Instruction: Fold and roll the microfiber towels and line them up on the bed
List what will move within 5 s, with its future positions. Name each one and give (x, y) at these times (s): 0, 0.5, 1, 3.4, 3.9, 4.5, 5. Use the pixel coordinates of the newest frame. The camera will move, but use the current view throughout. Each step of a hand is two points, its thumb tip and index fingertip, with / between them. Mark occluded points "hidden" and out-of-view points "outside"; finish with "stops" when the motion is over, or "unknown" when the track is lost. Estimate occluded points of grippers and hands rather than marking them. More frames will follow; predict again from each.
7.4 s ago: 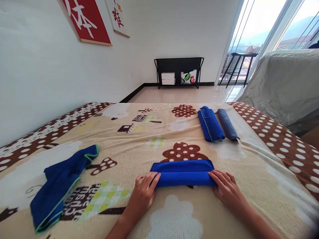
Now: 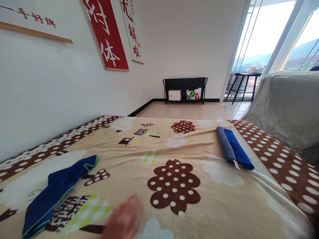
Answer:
blue towel with green trim: (57, 189) (73, 186) (155, 217) (180, 189) (177, 232) (178, 212) (178, 199)
left hand: (123, 204)/(126, 194) (106, 181)/(106, 180) (167, 179)/(166, 171) (118, 157)/(118, 153) (118, 186)/(117, 185) (132, 161)/(130, 163) (137, 157)/(135, 158)

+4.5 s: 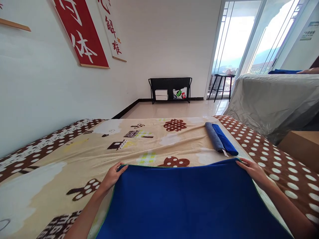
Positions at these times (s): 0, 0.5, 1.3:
blue towel with green trim: (185, 202) (183, 194) (182, 196)
left hand: (129, 165)/(126, 168) (132, 161)/(130, 162) (130, 160)/(127, 165)
right hand: (236, 163)/(235, 161) (232, 162)/(233, 164) (229, 161)/(233, 162)

